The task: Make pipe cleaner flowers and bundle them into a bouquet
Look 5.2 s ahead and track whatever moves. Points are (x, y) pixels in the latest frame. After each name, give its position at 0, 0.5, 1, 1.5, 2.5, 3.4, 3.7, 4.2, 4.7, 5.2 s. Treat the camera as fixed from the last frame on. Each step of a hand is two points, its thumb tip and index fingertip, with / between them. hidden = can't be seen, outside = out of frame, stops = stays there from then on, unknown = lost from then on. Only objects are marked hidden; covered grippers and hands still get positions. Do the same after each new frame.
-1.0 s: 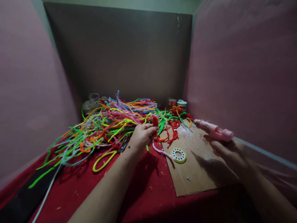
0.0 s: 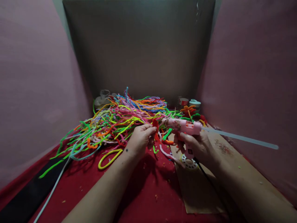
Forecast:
left hand: (158, 129)/(153, 135) (158, 129)/(153, 135) (158, 129)/(153, 134) (157, 129)/(153, 135) (157, 129)/(154, 133) (157, 128)/(155, 133) (157, 128)/(155, 132) (158, 128)/(155, 131) (157, 128)/(157, 131) (156, 126)/(155, 128)
right hand: (179, 134)/(182, 144) (178, 135)/(179, 143) (179, 135)/(182, 144) (179, 135)/(180, 144) (178, 136)/(174, 135) (178, 136)/(179, 145) (179, 138)/(173, 135) (178, 138)/(172, 133) (178, 138)/(173, 130) (177, 139)/(171, 130)

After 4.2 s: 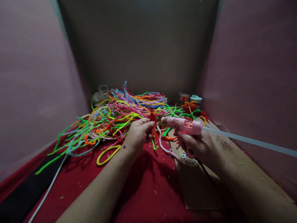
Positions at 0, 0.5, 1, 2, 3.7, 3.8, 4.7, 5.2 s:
pink hot glue gun: (187, 127) (187, 127) (185, 128) (184, 129) (184, 130) (193, 134) (227, 146) (228, 150)
right hand: (178, 134)/(172, 129) (178, 134)/(173, 126) (177, 135)/(171, 126) (177, 137)/(170, 125) (177, 137)/(166, 122) unknown

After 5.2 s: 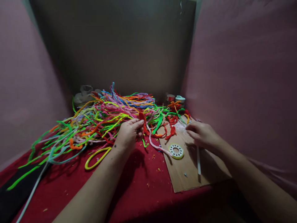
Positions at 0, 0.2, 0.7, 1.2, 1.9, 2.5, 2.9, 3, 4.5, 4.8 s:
red pipe cleaner petal: (142, 117) (143, 118) (143, 118) (143, 118) (146, 118) (151, 121) (151, 121) (151, 122) (153, 125) (154, 125)
red pipe cleaner petal: (173, 123) (173, 123) (173, 125) (172, 123) (159, 122) (155, 128) (160, 120) (160, 121) (158, 125) (159, 125)
left hand: (147, 122)/(142, 126) (147, 122)/(142, 126) (147, 123)/(143, 126) (146, 122)/(143, 127) (150, 123)/(150, 122) (154, 127)/(154, 128) (153, 125)/(152, 132) (153, 127)/(152, 134) stops
right hand: (190, 131)/(187, 133) (176, 130)/(177, 131) (175, 127)/(174, 128) (172, 121)/(174, 121) (168, 127)/(170, 130) (156, 134)/(158, 136) (160, 125)/(161, 124) (160, 126)/(161, 125) (158, 131)/(159, 128) (158, 130)/(159, 128)

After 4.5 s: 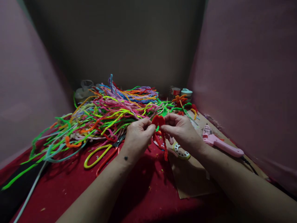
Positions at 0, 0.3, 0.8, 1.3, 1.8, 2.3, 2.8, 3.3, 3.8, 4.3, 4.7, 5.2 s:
left hand: (155, 126)/(155, 132) (156, 126)/(156, 132) (156, 126)/(156, 132) (157, 125)/(157, 131) (158, 124)/(157, 129) (156, 121)/(154, 113) (157, 123)/(157, 123) (156, 124)/(158, 124) (157, 124)/(158, 123) (157, 125)/(159, 122) (156, 128)/(157, 118) (155, 127)/(162, 125)
right hand: (160, 128)/(162, 125) (161, 127)/(161, 125) (162, 127)/(161, 125) (159, 125)/(155, 124) (157, 128)/(158, 133) (160, 130)/(163, 139) (159, 131)/(160, 139) (162, 130)/(162, 136) (161, 129)/(160, 135) (164, 126)/(161, 132) (173, 122)/(165, 121) (172, 123)/(164, 126)

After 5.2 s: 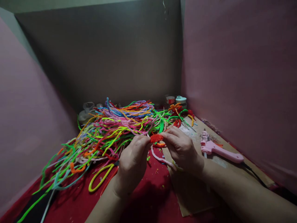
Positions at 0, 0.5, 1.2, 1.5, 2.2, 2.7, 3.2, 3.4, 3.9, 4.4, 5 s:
red pipe cleaner petal: (154, 139) (152, 138) (154, 142) (155, 142) (154, 138) (152, 141) (151, 142) (151, 136) (150, 135) (151, 134) (146, 152)
red pipe cleaner petal: (159, 138) (157, 137) (158, 142) (158, 143) (158, 140) (155, 143) (155, 144) (155, 137) (154, 136) (155, 136) (148, 151)
left hand: (149, 146)/(154, 144) (148, 143)/(150, 142) (151, 144)/(152, 145) (152, 145)/(154, 145) (152, 141)/(151, 135) (150, 142)/(150, 141) (149, 140)/(149, 141) (152, 139)/(146, 132) (158, 141)/(157, 143) (156, 141)/(154, 146) (144, 155)/(141, 163)
right hand: (165, 139)/(158, 142) (160, 139)/(155, 137) (159, 143)/(157, 144) (159, 144)/(155, 146) (159, 145)/(159, 149) (156, 147)/(156, 148) (157, 147)/(158, 148) (157, 142)/(160, 142) (158, 142)/(159, 142) (158, 143)/(158, 144) (178, 122)/(172, 121)

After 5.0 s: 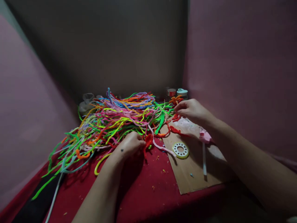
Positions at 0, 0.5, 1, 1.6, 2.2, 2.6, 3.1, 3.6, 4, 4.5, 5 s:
red pipe cleaner petal: (148, 140) (143, 146) (143, 146) (143, 146) (143, 146) (143, 146) hidden hidden hidden hidden hidden
red pipe cleaner petal: (175, 118) (174, 116) (172, 111) (154, 123) (146, 119) (138, 120) (154, 133) (149, 127) (151, 128) (156, 140) hidden
red pipe cleaner petal: (177, 116) (175, 114) (173, 108) (155, 119) (146, 116) (139, 115) (157, 132) (165, 127) (165, 128) (165, 129) (164, 135)
left hand: (146, 144)/(143, 150) (142, 132)/(141, 138) (149, 125)/(149, 129) (151, 133)/(155, 135) (146, 129)/(149, 132) (145, 125)/(143, 130) (159, 137)/(158, 142) (152, 132)/(162, 132) (154, 133)/(161, 137) (160, 133)/(159, 140) (166, 139)/(166, 138)
right hand: (178, 113)/(173, 113) (178, 115)/(175, 115) (175, 108)/(174, 107) (160, 123)/(152, 117) (162, 122)/(159, 122) outside (157, 122)/(157, 117) (166, 129)/(162, 119) (166, 133)/(165, 125) (165, 132)/(163, 127) (166, 137)/(163, 132)

